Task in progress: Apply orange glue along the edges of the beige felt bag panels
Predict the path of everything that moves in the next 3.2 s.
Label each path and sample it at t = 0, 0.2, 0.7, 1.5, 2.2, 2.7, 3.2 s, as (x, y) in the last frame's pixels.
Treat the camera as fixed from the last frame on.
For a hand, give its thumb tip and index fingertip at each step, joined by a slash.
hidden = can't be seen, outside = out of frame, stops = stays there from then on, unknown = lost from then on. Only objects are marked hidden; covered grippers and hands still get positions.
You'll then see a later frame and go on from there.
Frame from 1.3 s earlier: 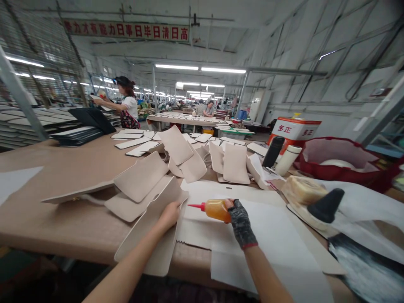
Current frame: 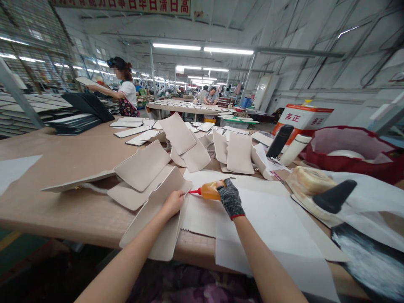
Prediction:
orange glue bottle with red nozzle: (211, 191) (210, 194) (212, 208) (212, 229) (230, 217) (241, 209) (240, 209)
right hand: (218, 182)/(219, 183) (218, 184)/(219, 187) (219, 196)/(220, 199) (221, 214)/(220, 215) unknown

